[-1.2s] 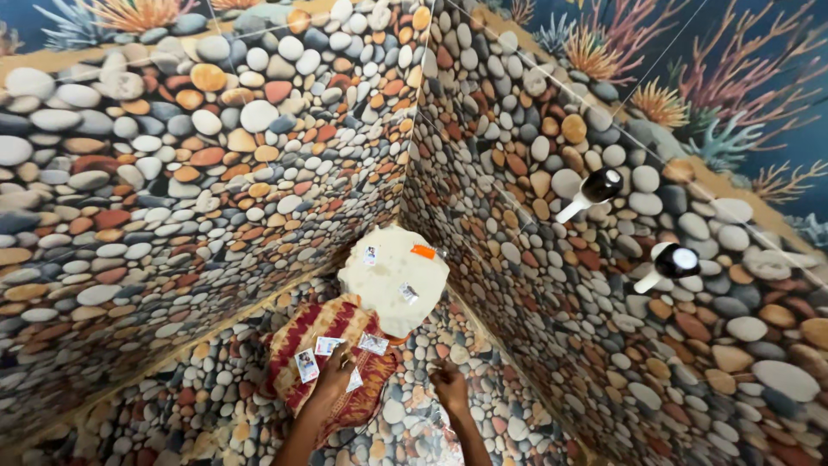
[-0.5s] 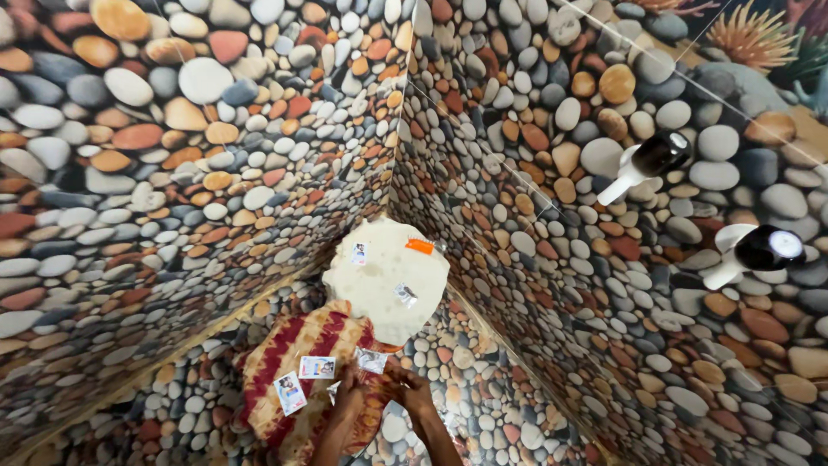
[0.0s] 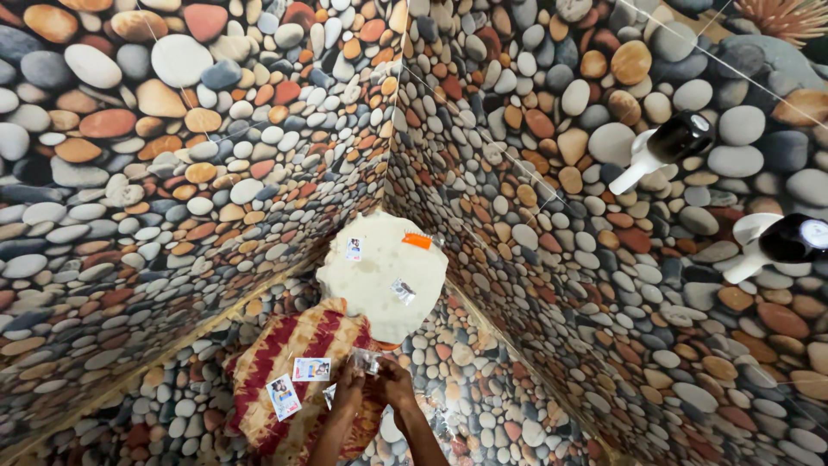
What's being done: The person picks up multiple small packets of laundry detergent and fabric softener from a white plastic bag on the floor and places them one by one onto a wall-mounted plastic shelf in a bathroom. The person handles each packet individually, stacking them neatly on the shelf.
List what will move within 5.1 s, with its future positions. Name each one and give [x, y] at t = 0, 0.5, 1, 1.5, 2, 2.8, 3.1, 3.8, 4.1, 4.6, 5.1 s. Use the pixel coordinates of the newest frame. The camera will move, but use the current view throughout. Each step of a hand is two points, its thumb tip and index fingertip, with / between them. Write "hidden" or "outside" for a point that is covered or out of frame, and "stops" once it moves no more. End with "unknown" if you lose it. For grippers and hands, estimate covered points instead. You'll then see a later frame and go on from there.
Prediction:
small white detergent sachet: [367, 361] [356, 350] [435, 361] [508, 382] outside hidden hidden hidden hidden hidden hidden
left hand: [367, 366]/[358, 344] [358, 349]/[371, 343] [419, 348]/[431, 343] [464, 324]/[486, 333] [734, 369]/[727, 356] unknown
right hand: [372, 374]/[372, 361] [368, 388]/[361, 380] [435, 351]/[441, 340] [520, 327]/[502, 340] outside/[827, 371] unknown

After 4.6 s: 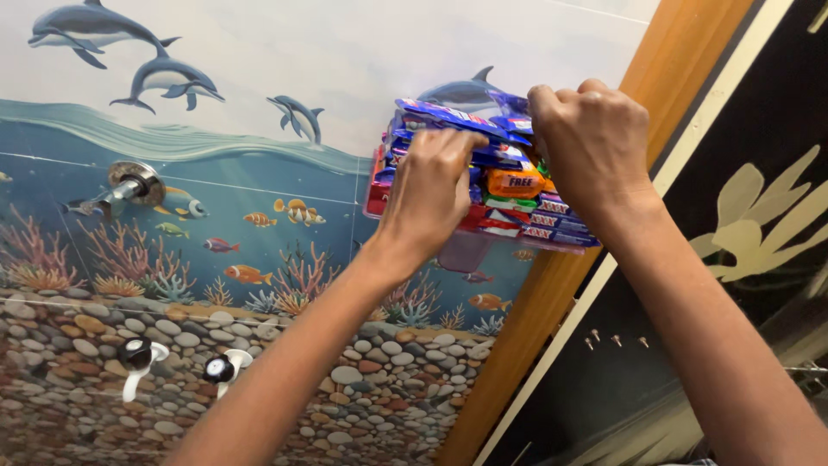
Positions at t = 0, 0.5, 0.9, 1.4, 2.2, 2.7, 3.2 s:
small white detergent sachet: [543, 142] [513, 133] [493, 127] [483, 120] [483, 114] hidden hidden
left hand: [461, 160]/[481, 138] [447, 135]/[469, 113] [458, 136]/[470, 123] [463, 140]/[468, 130] [445, 140]/[458, 105] [333, 218]/[349, 173] [152, 357]/[147, 312]
right hand: [542, 110]/[555, 122] [504, 129]/[509, 124] [514, 95]/[506, 95] [516, 125]/[500, 121] [520, 128]/[507, 121] [340, 175]/[344, 170] [217, 274]/[229, 273]

